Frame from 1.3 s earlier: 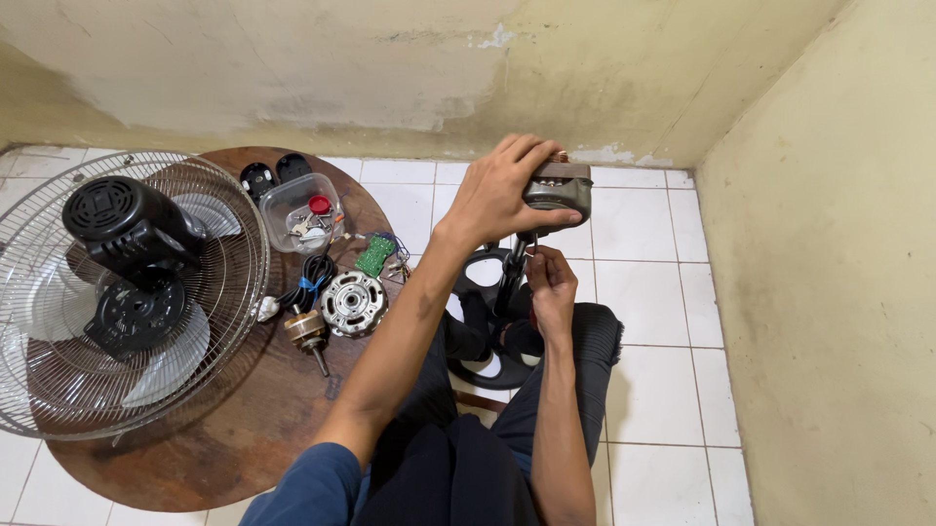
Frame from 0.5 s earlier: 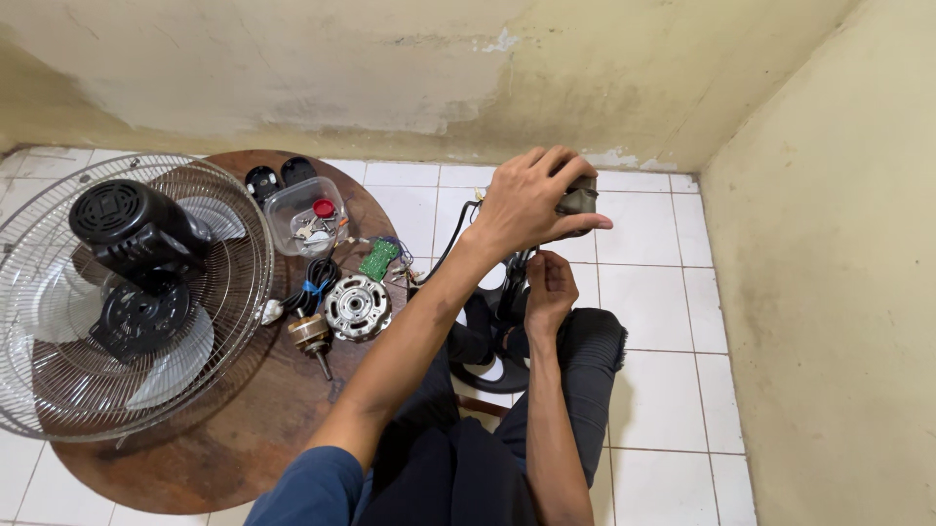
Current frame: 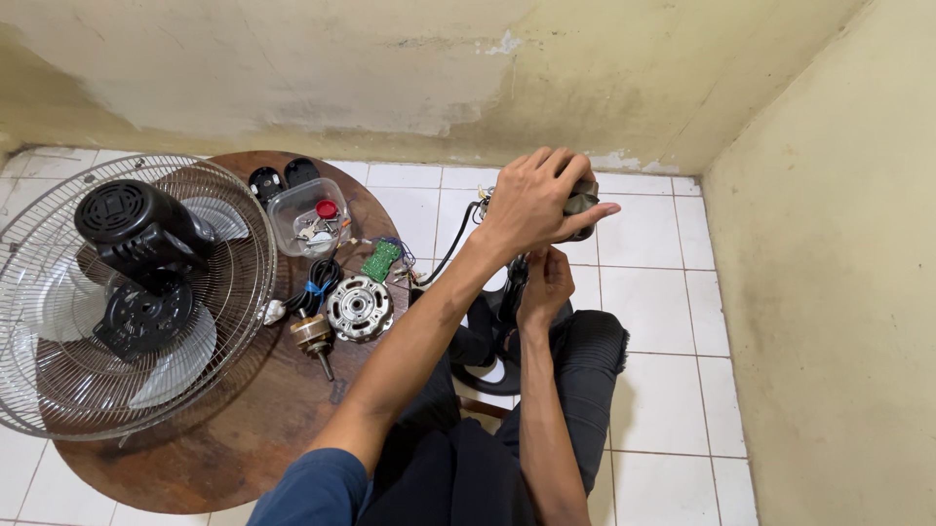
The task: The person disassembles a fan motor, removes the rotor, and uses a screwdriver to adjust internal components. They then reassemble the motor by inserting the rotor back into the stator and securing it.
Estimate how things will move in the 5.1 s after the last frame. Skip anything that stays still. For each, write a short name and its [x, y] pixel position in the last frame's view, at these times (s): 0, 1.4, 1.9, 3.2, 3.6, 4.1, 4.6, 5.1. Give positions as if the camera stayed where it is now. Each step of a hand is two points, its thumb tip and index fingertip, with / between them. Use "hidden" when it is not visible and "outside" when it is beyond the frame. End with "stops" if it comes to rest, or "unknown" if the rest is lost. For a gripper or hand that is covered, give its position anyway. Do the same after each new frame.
fan motor stator with copper windings: [572, 203] [545, 199] [548, 197] [552, 187] [552, 186] [550, 187] [546, 191] [544, 194]
red-handled screwdriver: [546, 266] [605, 263] [598, 245] [588, 249] [601, 252] [593, 242] [611, 234] [595, 203]
left hand: [617, 209]/[581, 183] [529, 211]/[518, 137] [524, 211]/[517, 161] [555, 231]/[519, 202] [543, 220]/[522, 202] [533, 228]/[534, 209] [531, 160]/[525, 129] [537, 152]/[549, 145]
right hand: [538, 251]/[535, 250] [602, 220]/[611, 210] [569, 211]/[593, 178] [565, 201]/[596, 165] [557, 217]/[592, 176] [531, 222]/[583, 174] [589, 158]/[598, 141] [574, 159]/[565, 147]

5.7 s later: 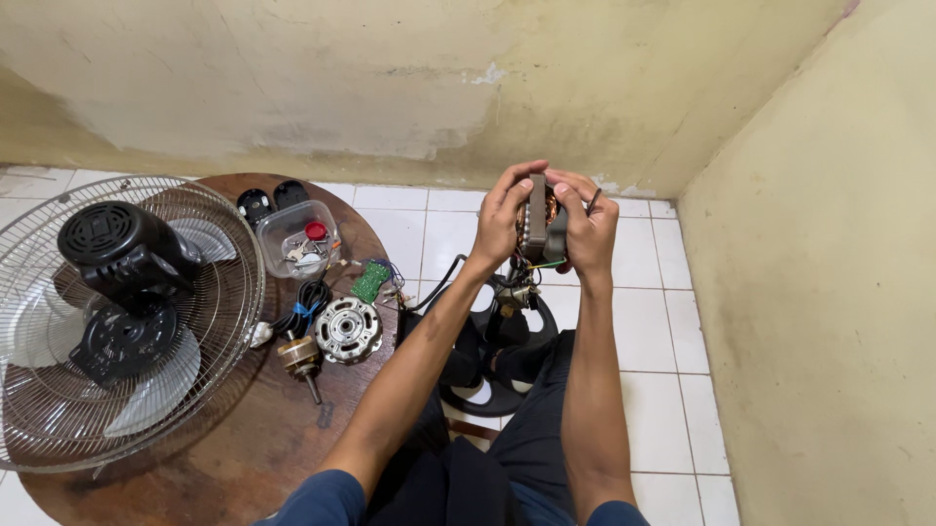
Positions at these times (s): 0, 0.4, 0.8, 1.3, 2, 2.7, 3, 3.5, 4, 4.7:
red-handled screwdriver: [584, 222] [605, 240] [598, 258] [607, 251] [609, 261] [606, 264] [605, 266] [596, 268] [599, 272] [508, 321]
left hand: [525, 182]/[542, 166] [522, 182]/[536, 171] [522, 191]/[514, 175] [541, 242]/[501, 190] [539, 270]/[510, 193] [516, 242]/[504, 185] [516, 239]/[505, 182] [517, 232]/[510, 192] [520, 233]/[510, 190] [500, 323]/[507, 302]
right hand: [561, 186]/[549, 177] [568, 203]/[576, 188] [544, 241]/[575, 206] [571, 219]/[577, 194] [572, 218]/[578, 193] [572, 220]/[580, 194] [571, 220]/[580, 196] [556, 240]/[580, 206] [556, 237]/[583, 196] [487, 307]/[487, 294]

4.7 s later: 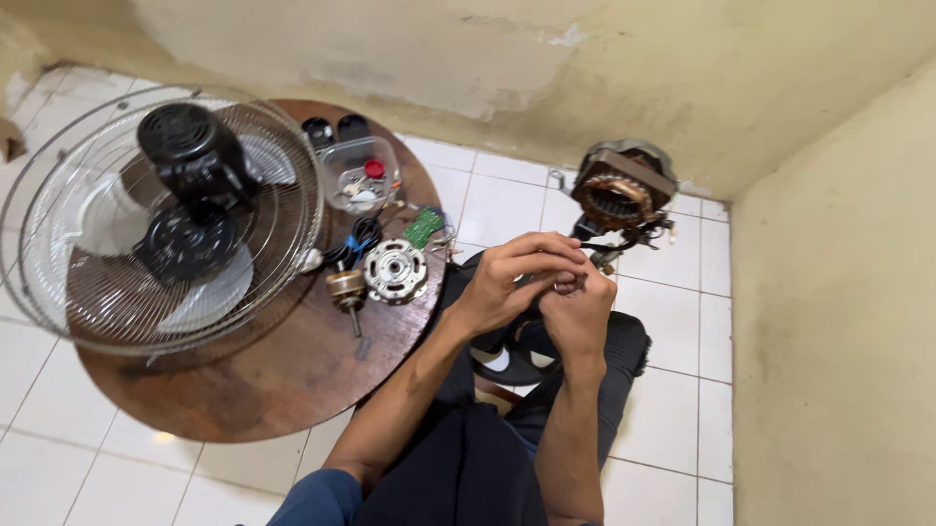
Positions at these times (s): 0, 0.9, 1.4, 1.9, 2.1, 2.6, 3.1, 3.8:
red-handled screwdriver: [570, 283] [413, 295] [415, 299] [410, 309] [419, 293] [400, 293] [423, 300] [529, 267]
rotor with steel shaft: [347, 289] [347, 289] [347, 289] [347, 289] [347, 289] [337, 301] [335, 303] [477, 247]
left hand: [571, 282]/[583, 261] [370, 259]/[378, 255] [409, 290]/[415, 276] [336, 277]/[345, 264] [306, 291]/[309, 279] [349, 302]/[307, 280] [351, 296]/[318, 289] [453, 248]/[473, 204]
right hand: [551, 266]/[553, 254] [417, 304]/[423, 300] [415, 309]/[422, 308] [415, 316]/[424, 315] [418, 307]/[427, 310] [386, 301]/[388, 296] [417, 312]/[418, 305] [493, 282]/[510, 241]

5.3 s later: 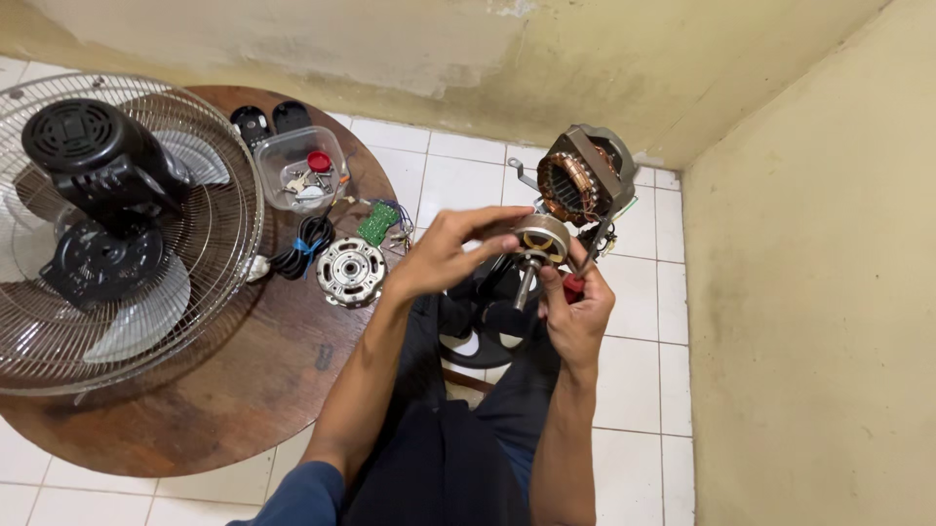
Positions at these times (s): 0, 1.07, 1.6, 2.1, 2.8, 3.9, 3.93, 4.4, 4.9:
fan motor stator with copper windings: [586, 174] [600, 168] [583, 167] [580, 169] [576, 168] [581, 166] [581, 165] [579, 160] [573, 156]
red-handled screwdriver: [586, 260] [637, 253] [614, 231] [605, 231] [603, 223] [577, 239] [576, 239] [576, 245] [591, 227]
rotor with steel shaft: [541, 243] [590, 227] [582, 211] [581, 211] [586, 205] [578, 216] [577, 215] [576, 217] [587, 203]
left hand: [514, 244]/[527, 208] [595, 183]/[601, 127] [544, 225]/[547, 168] [561, 217]/[563, 123] [561, 198]/[562, 131] [564, 194]/[560, 129] [564, 195]/[560, 130] [557, 184]/[554, 131] [552, 176]/[550, 123]
right hand: [541, 265]/[557, 232] [591, 251]/[611, 217] [569, 234]/[591, 202] [565, 234]/[590, 204] [567, 223]/[595, 212] [527, 233]/[563, 210] [528, 234]/[565, 211] [543, 237]/[569, 203] [555, 234]/[584, 192]

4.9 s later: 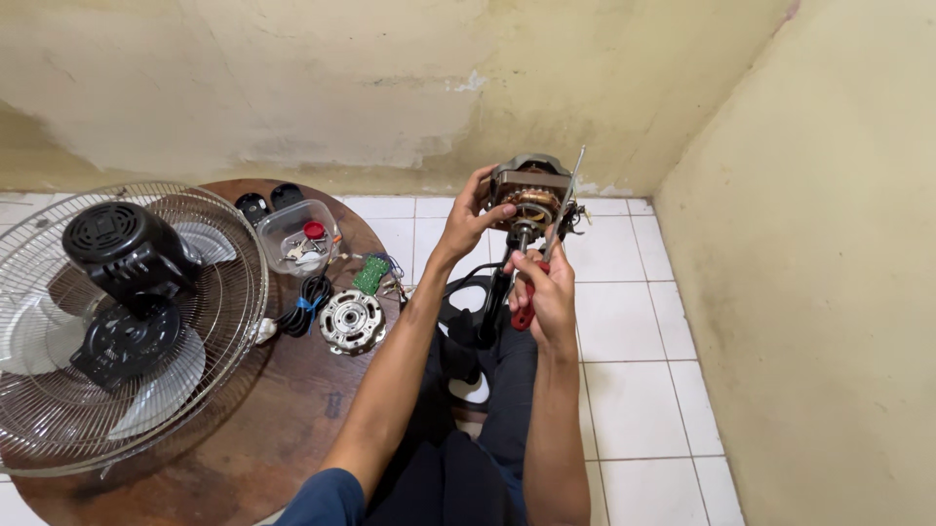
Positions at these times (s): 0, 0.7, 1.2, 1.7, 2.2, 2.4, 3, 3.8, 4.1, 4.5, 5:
red-handled screwdriver: [550, 245] [552, 250] [552, 250] [554, 247] [554, 247] [556, 243] [560, 244] [546, 262] [552, 263] [572, 259] [573, 248]
left hand: [513, 210]/[504, 167] [509, 211]/[498, 169] [510, 209]/[500, 167] [509, 215]/[499, 171] [521, 212]/[514, 167] [524, 214]/[519, 176] [524, 212]/[512, 177] [525, 218]/[511, 181] [531, 221]/[518, 180] [529, 222]/[513, 179] [524, 222]/[505, 172]
right hand: [519, 256]/[540, 218] [524, 255]/[518, 249] [520, 252]/[510, 237] [521, 251]/[509, 238] [523, 246]/[511, 235] [523, 244]/[511, 232] [535, 240]/[519, 236] [545, 239]/[535, 243] [550, 242]/[532, 245] [542, 246]/[537, 263] [545, 242]/[543, 263]

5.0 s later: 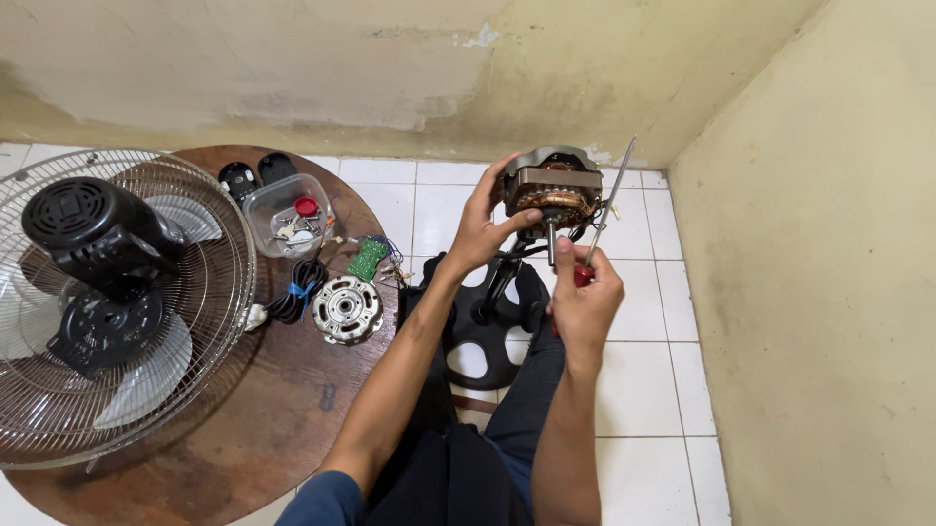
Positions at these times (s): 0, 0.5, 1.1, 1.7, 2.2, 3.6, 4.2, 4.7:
red-handled screwdriver: [592, 248] [598, 295] [394, 282] [369, 289] [379, 288] [526, 289] [450, 295] [443, 287]
round metal motor end cover: [347, 308] [347, 308] [347, 308] [346, 303] [346, 297] [467, 296] [367, 314] [385, 286]
left hand: [540, 215]/[520, 156] [473, 226]/[466, 188] [334, 285]/[322, 257] [364, 330]/[332, 275] [360, 319]/[333, 276] [417, 288]/[422, 260] [304, 299]/[318, 288] [320, 294]/[331, 277]
right hand: [562, 241]/[558, 261] [543, 267]/[548, 279] [379, 299]/[393, 300] [359, 304]/[374, 306] [367, 301]/[379, 302] [501, 296]/[495, 273] [420, 310]/[421, 298] [419, 302]/[414, 289]

